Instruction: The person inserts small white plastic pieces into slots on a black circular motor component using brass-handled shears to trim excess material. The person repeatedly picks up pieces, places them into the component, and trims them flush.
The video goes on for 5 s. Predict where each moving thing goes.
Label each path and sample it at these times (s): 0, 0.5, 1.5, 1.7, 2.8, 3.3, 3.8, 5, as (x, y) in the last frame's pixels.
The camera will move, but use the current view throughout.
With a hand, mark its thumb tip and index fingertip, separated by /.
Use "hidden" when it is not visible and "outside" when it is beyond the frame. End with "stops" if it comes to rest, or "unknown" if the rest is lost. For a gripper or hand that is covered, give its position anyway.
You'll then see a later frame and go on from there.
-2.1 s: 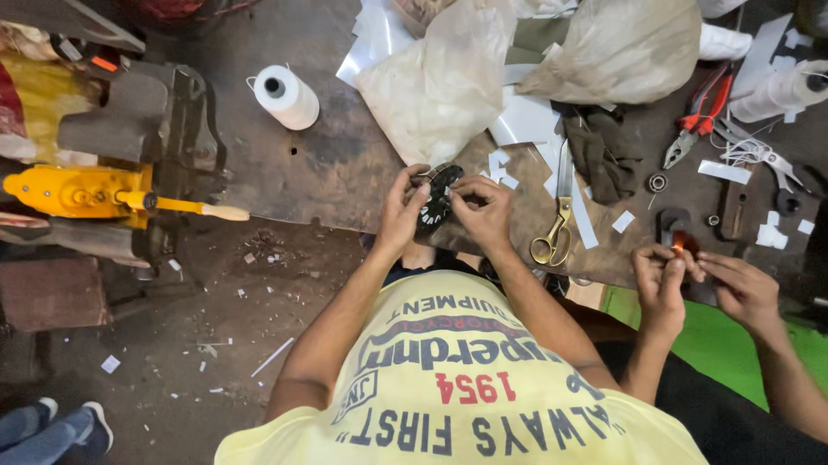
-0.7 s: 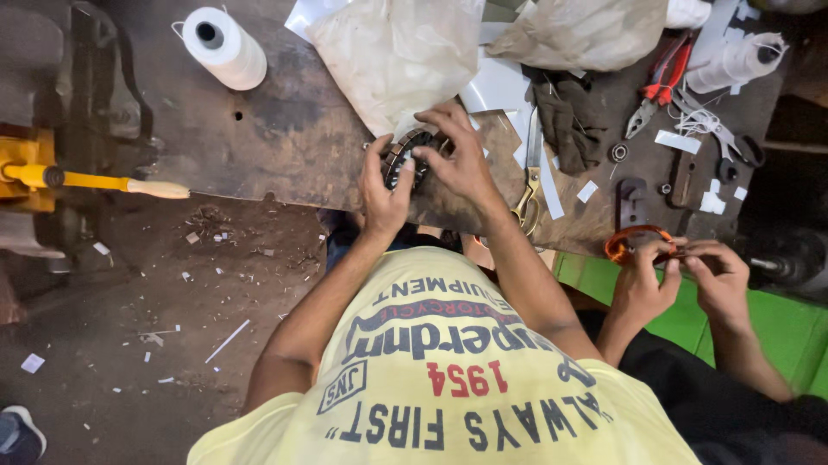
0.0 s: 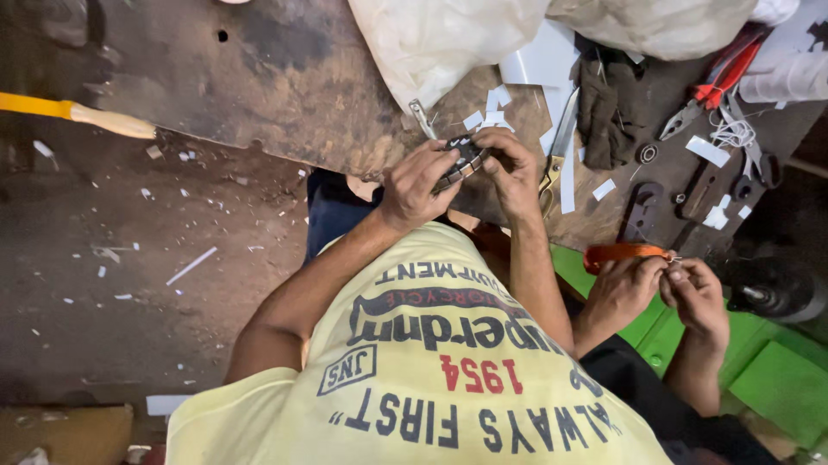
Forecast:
black circular slotted motor component: (459, 161) (464, 154) (437, 141) (448, 146) (441, 168) (428, 172) (426, 176) (429, 164)
brass-handled shears: (555, 163) (555, 163) (555, 163) (555, 163) (568, 201) (469, 204) (468, 207) (541, 190)
small white plastic piece: (502, 94) (502, 94) (512, 106) (514, 109) (443, 126) (442, 121) (440, 123) hidden
left hand: (458, 175)/(454, 151) (469, 177)/(465, 162) (437, 144)/(417, 116) (445, 145)/(429, 104) (445, 122)/(446, 109) (445, 118)/(450, 107) (446, 136)/(449, 117) (456, 139)/(459, 130)
right hand: (483, 163)/(481, 147) (487, 170)/(485, 153) (507, 111)/(513, 105) (517, 115)/(522, 108) (584, 245)/(554, 243) (532, 252)/(481, 255) (522, 247)/(480, 251) (523, 206)/(528, 207)

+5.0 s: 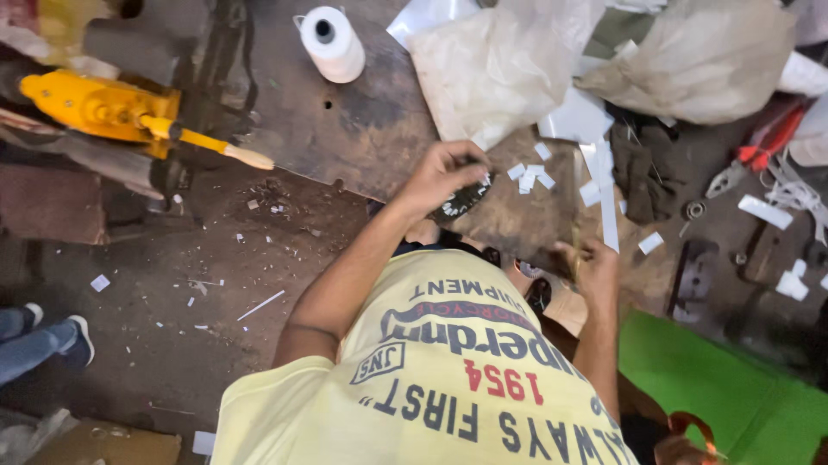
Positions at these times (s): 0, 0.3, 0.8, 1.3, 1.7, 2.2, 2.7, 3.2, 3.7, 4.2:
brass-handled shears: (576, 232) (591, 195) stops
small white plastic piece: hidden hidden (504, 187) (487, 176) (481, 176) hidden hidden hidden hidden hidden
small white plastic piece: (542, 151) (542, 151) (542, 151) (542, 151) (542, 151) (542, 151) (542, 151) (542, 151) (549, 151) (485, 163)
left hand: (487, 172)/(490, 166) (490, 207)/(496, 196) (478, 175)/(478, 159) (466, 180)/(482, 172) (465, 178)/(471, 150) (462, 179)/(468, 152) (472, 182)/(455, 148) (473, 173)/(461, 144) (481, 171)/(470, 144) (481, 164)/(486, 153)
right hand: (558, 247)/(565, 249) (533, 217)/(534, 200) (506, 194)/(514, 179) (484, 187)/(487, 182) (484, 177)/(486, 180) (481, 182)/(485, 177) (538, 156)/(542, 149) (549, 152)/(553, 137) (549, 154)/(552, 142) (509, 178)/(502, 166)

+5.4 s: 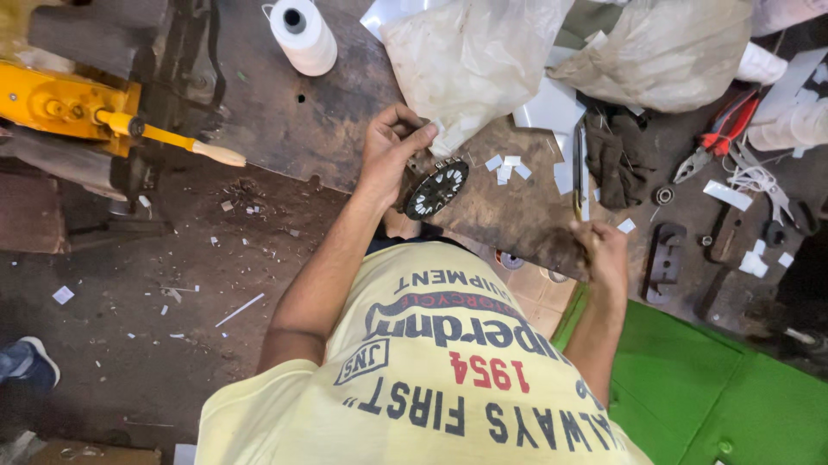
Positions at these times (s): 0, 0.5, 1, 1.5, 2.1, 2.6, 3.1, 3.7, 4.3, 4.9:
black circular slotted motor component: (436, 187) (432, 187) (434, 187) (431, 189) (430, 191) (436, 191) (457, 175) (444, 182) (450, 172) (444, 167)
brass-handled shears: (578, 204) (484, 232) (488, 225) (484, 224) (485, 229) (510, 223) (573, 176) stops
small white plastic piece: (433, 128) (448, 124) (438, 136) (441, 140) (442, 146) (438, 151) (453, 166) (468, 180) (460, 159) (445, 157)
left hand: (435, 126)/(424, 122) (438, 120)/(435, 108) (437, 144)/(443, 125) (449, 152)/(450, 135) (453, 155)/(453, 142) (438, 147)/(441, 136) (471, 214)/(480, 202) (421, 176)/(422, 162) (437, 154)/(447, 135) (435, 152)/(438, 133)
right hand: (572, 227)/(574, 237) (548, 262)/(500, 271) (548, 253)/(502, 264) (533, 253)/(500, 261) (509, 264)/(502, 269) (511, 252)/(513, 257) (494, 209)/(487, 187) (467, 197)/(469, 184) (458, 169)/(461, 166) (452, 171)/(454, 163)

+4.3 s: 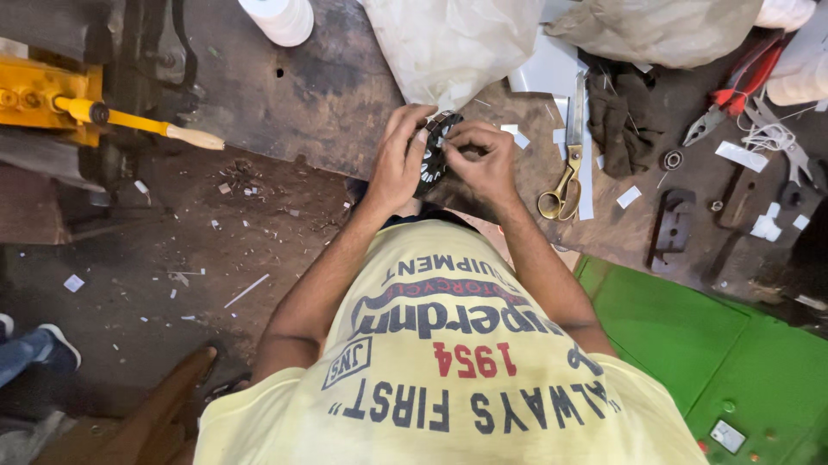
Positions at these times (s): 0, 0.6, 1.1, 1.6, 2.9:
black circular slotted motor component: (437, 151) (431, 145) (434, 145) (433, 141) (384, 104)
bunch of small white plastic pieces: (514, 134) (514, 134) (514, 134) (514, 134) (519, 158)
left hand: (422, 133)/(432, 111) (420, 130)/(423, 109) (421, 130)/(418, 110) (412, 127)/(413, 116) (363, 90)/(347, 54)
right hand: (447, 147)/(450, 143) (441, 149)/(443, 141) (455, 133)/(464, 113) (543, 145)/(552, 132) (498, 177)/(506, 156)

